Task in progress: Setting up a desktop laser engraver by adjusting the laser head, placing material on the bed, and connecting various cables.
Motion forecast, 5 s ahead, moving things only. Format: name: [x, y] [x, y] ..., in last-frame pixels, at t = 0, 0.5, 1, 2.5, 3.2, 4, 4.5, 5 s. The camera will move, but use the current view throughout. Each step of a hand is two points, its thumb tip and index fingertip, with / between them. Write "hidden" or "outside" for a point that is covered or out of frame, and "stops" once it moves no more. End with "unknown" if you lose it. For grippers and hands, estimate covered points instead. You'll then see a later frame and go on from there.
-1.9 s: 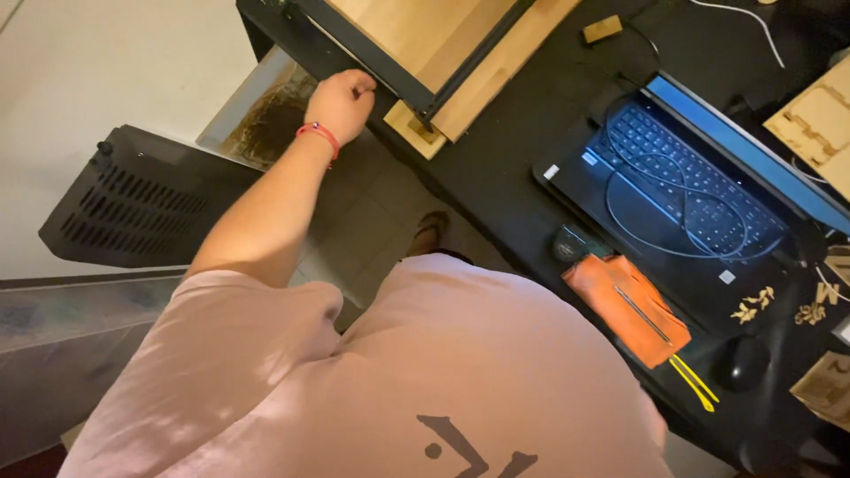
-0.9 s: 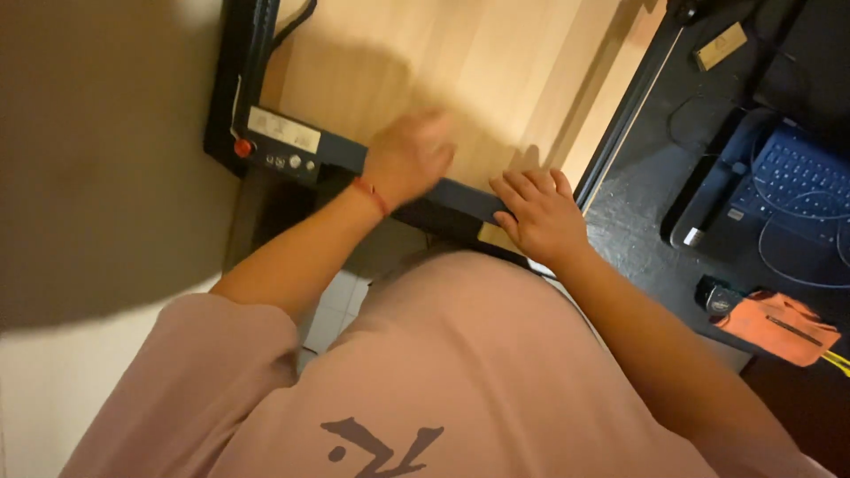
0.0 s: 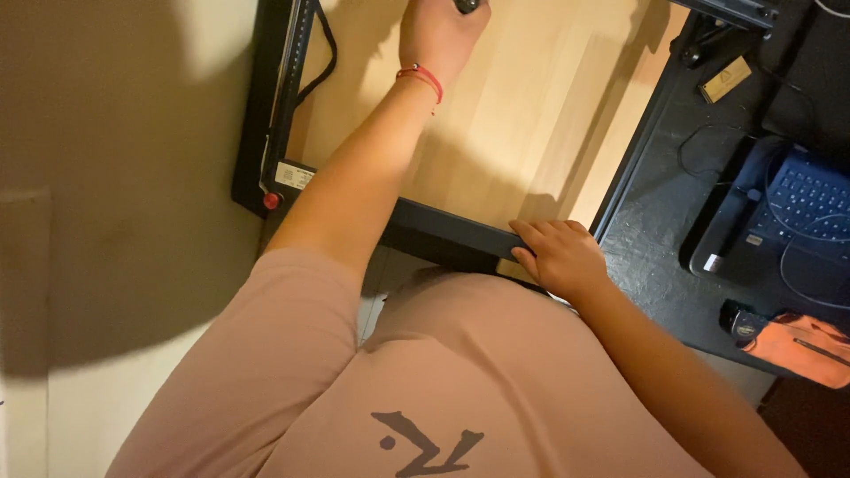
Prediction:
black laser head module: [466, 5] [421, 1] outside [344, 42] [316, 80] [303, 118] [301, 125] [294, 129]
black gantry crossbar rail: [730, 11] [730, 11] [730, 11] [625, 56] [540, 102] [491, 147] [490, 154] [482, 149]
right hand: [516, 250]/[516, 226] [517, 250]/[519, 225] [516, 249]/[520, 227] [508, 262]/[518, 222] stops

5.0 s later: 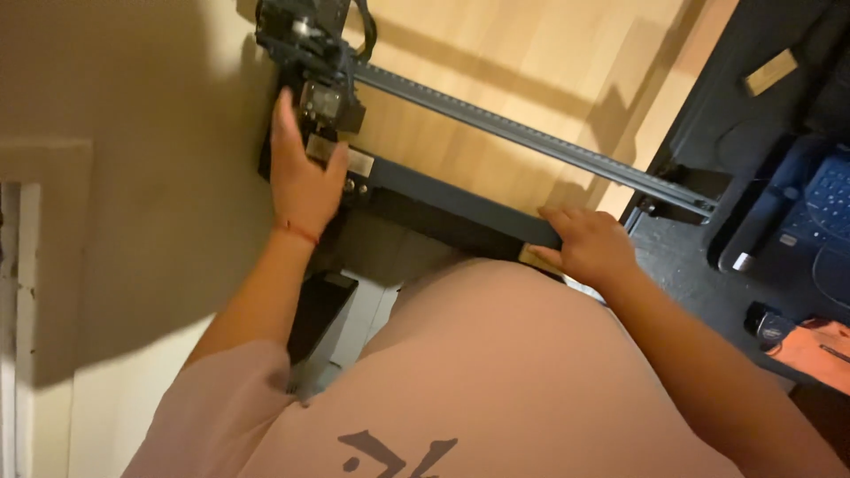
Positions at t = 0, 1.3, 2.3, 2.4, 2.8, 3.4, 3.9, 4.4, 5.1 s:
black USB cable: hidden [845, 247] [845, 247] [845, 247] [845, 247] outside [749, 339] [687, 322] [624, 265]
left hand: [341, 145]/[291, 94] [521, 277]/[529, 275] [547, 382]/[540, 369] [528, 382]/[519, 368] [524, 438]/[515, 429] [586, 455]/[572, 439] [565, 404]/[558, 386] [550, 347]/[555, 331] [591, 234]/[595, 232]
right hand: [531, 250]/[542, 210] [689, 426]/[680, 412] outside/[849, 415] [847, 415]/[837, 403] outside outside [760, 392]/[783, 405] [718, 371]/[728, 379] [672, 281]/[657, 271]

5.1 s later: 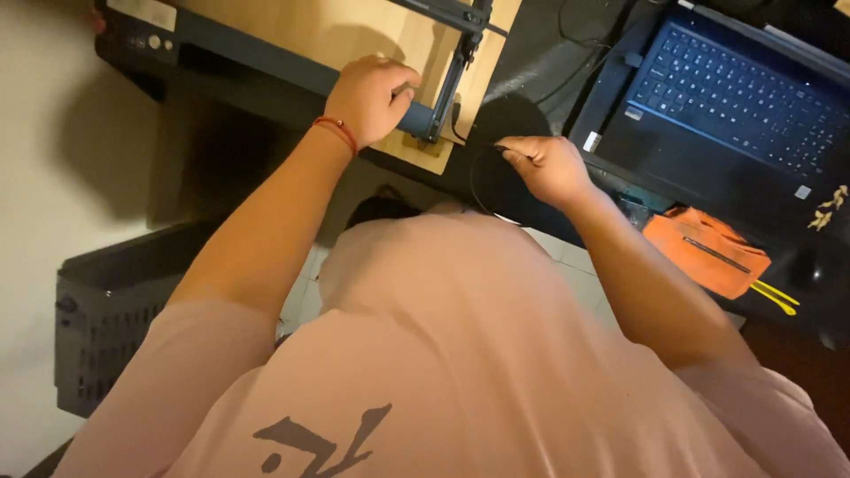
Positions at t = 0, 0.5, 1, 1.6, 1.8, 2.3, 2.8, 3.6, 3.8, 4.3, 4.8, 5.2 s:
black USB cable: [481, 153] [448, 144] [488, 197] [371, 189] [375, 187] [383, 156] [259, 159] [300, 140] [292, 134] stops
white power cable: hidden hidden hidden hidden hidden hidden hidden [237, 27] [237, 27] [237, 27] [206, 111] [183, 116]
left hand: [406, 90]/[414, 90] [432, 84]/[409, 84] [383, 104]/[378, 116] [289, 108]/[324, 134] [172, 104]/[205, 110] [117, 141]/[154, 151] [212, 127]/[218, 119] [267, 102]/[270, 99] [259, 89]/[259, 87] [208, 93]/[219, 94] [230, 123]/[241, 132] [210, 147]/[212, 148]
right hand: [507, 152]/[497, 146] [463, 134]/[459, 128] [522, 192]/[512, 182] [404, 188]/[403, 178] [433, 179]/[430, 161] [459, 166]/[466, 160] [249, 194]/[238, 154] [291, 128]/[309, 132] [286, 128]/[302, 134] [290, 127]/[305, 131] [286, 126]/[302, 130] [280, 127]/[298, 131]

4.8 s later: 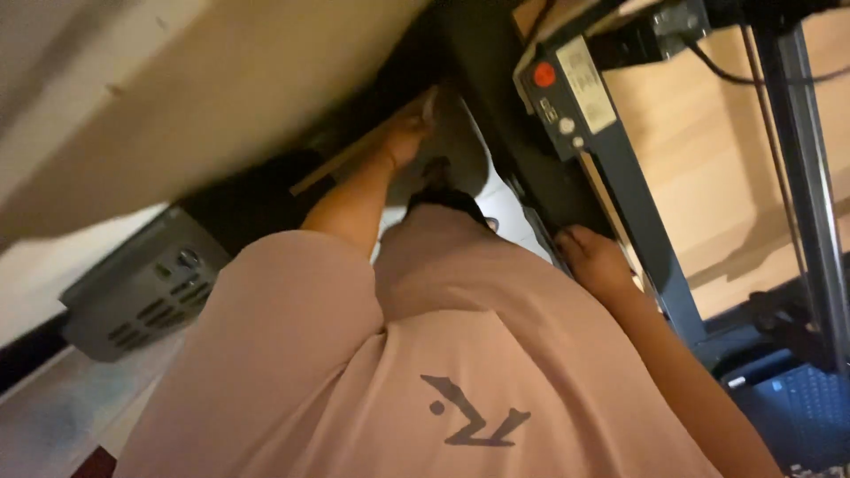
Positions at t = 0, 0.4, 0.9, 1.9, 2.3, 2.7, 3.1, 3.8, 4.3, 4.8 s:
black USB cable: [542, 236] [541, 233] [545, 234] [545, 237] [552, 234] [543, 235] [517, 213] hidden hidden [511, 210]
white power cable: [430, 104] [408, 95] [409, 98] [427, 59] [423, 64] [419, 68] [416, 73] hidden hidden hidden
left hand: [437, 124]/[430, 129] [393, 127]/[390, 125] [398, 126]/[399, 126] [432, 68]/[430, 61] [443, 79]/[446, 67] [424, 65]/[427, 47] [399, 92]/[408, 88] [391, 86]/[403, 87] [373, 133]/[386, 138] [421, 2]/[436, 19]
right hand: [560, 240]/[559, 242] [556, 239]/[554, 238] [554, 236]/[556, 242] [560, 240]/[558, 257] [561, 240]/[561, 255] [557, 239]/[552, 244] [541, 218]/[540, 209] [426, 131]/[420, 121] [448, 134]/[447, 133] [470, 144]/[474, 145]

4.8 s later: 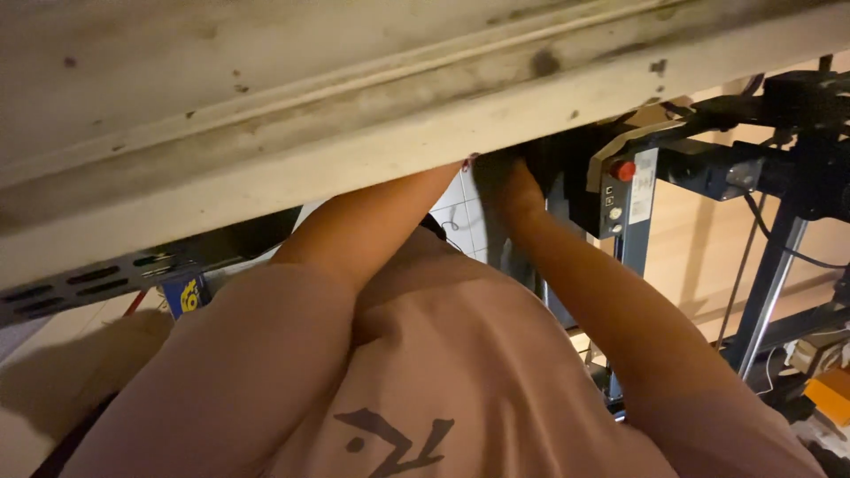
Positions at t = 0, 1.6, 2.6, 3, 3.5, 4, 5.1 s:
white power cable: hidden [677, 211] [671, 177] [669, 173] [696, 156] [698, 143] [652, 130]
left hand: [524, 62]/[531, 83] [621, 120]/[595, 119] [647, 123]/[657, 129] [648, 117]/[655, 126] [657, 123]/[643, 123] unknown
right hand: [496, 191]/[498, 191] [640, 223]/[640, 240] [624, 215]/[624, 202] [624, 216]/[628, 206] [683, 188]/[727, 162] [674, 187]/[681, 143] [652, 183]/[695, 128]

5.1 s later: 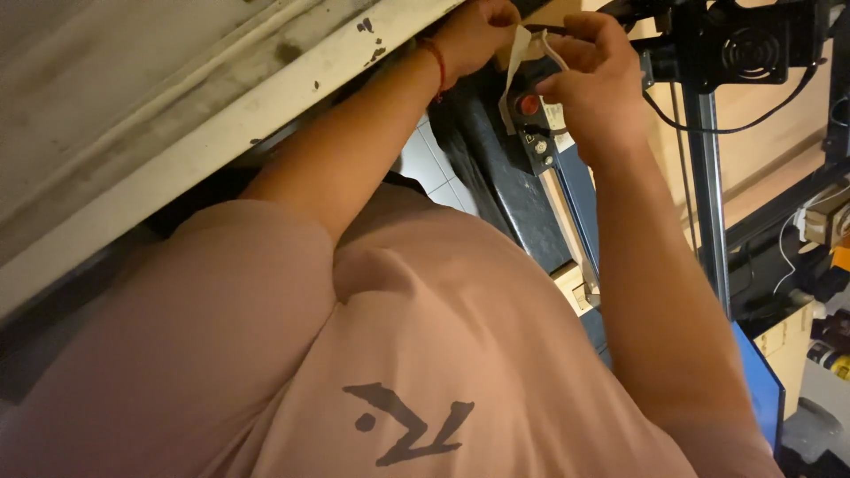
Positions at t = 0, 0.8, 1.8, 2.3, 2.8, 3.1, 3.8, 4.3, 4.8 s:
white power cable: [542, 42] [488, 75] [526, 92] [529, 105] [530, 108] [555, 118] stops
left hand: [518, 37]/[519, 31] [483, 35]/[466, 57] [561, 46]/[566, 41] [546, 51]/[529, 50] [536, 30]/[518, 43] [525, 97]/[530, 91] [512, 195]/[540, 148] [516, 192]/[536, 160] [540, 308]/[543, 289]
right hand: [548, 90]/[568, 25] [536, 89]/[515, 89] [607, 170]/[606, 146] [588, 286]/[581, 276] [565, 300]/[566, 289] [528, 340]/[521, 324] [510, 340]/[505, 329] [536, 350]/[547, 354] [555, 339]/[551, 331]

